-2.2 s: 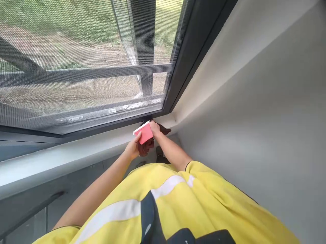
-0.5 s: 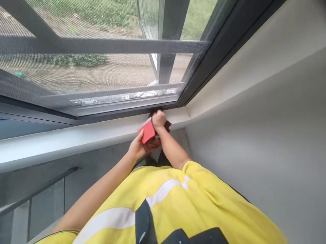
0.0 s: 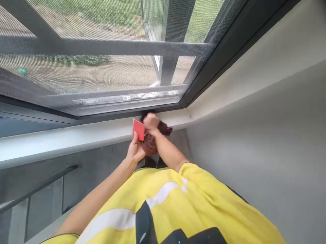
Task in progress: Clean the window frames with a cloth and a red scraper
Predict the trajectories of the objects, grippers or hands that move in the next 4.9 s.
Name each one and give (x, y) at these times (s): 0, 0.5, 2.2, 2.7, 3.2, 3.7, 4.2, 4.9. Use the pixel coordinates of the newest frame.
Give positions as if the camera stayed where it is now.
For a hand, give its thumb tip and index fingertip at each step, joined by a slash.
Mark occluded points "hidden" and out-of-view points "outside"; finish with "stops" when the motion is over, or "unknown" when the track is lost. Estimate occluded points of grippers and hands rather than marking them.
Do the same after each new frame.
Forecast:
red scraper: (139, 130) (135, 134) (74, 159) (69, 162) (98, 147) (127, 126) (115, 115) (151, 133)
maroon cloth: (152, 139) (149, 137) (101, 151) (85, 159) (121, 140) (149, 140) (138, 140) (161, 138)
left hand: (138, 132)/(146, 127) (134, 136)/(142, 130) (71, 163)/(80, 153) (63, 167)/(71, 157) (92, 151)/(103, 143) (122, 125)/(130, 128) (96, 116)/(114, 109) (149, 135)/(157, 135)

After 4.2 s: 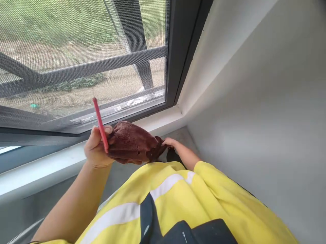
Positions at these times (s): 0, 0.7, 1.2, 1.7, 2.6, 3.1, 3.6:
red scraper: (101, 125) (143, 135) (138, 135) (140, 138) (138, 140) (117, 156) (90, 180)
maroon cloth: (132, 144) (156, 137) (157, 136) (158, 137) (154, 136) (134, 158) (105, 164)
left hand: (85, 130)/(97, 120) (142, 137)/(150, 136) (137, 138)/(144, 137) (139, 140)/(146, 139) (137, 142)/(143, 143) (117, 160)/(124, 156) (86, 183)/(97, 174)
right hand: (161, 144)/(162, 143) (173, 109)/(175, 105) (176, 109)/(179, 105) (179, 112)/(178, 112) (164, 117)/(165, 116) (131, 132)/(130, 131) unknown

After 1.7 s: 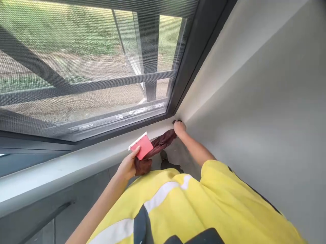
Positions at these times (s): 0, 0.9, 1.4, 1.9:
red scraper: (142, 146) (140, 148) (117, 165) (85, 193)
maroon cloth: (157, 146) (154, 145) (132, 168) (104, 173)
left hand: (141, 148)/(147, 147) (139, 149)/(144, 151) (117, 169)/(124, 165) (81, 196)/(92, 186)
right hand: (176, 123)/(176, 123) (162, 126)/(163, 125) (129, 141)/(128, 139) unknown

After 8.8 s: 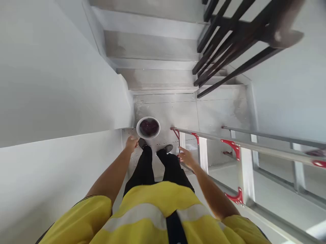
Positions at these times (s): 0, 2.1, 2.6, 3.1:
maroon cloth: (149, 127) (141, 121) (144, 120) (146, 122)
right hand: (181, 152)/(178, 147) (144, 130)/(143, 127) (150, 125)/(152, 121) unknown

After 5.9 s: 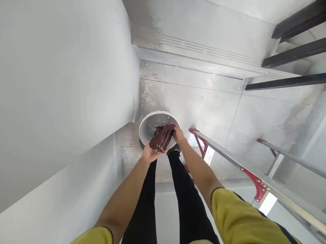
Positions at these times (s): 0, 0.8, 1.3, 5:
maroon cloth: (162, 138) (158, 136) (155, 135) hidden

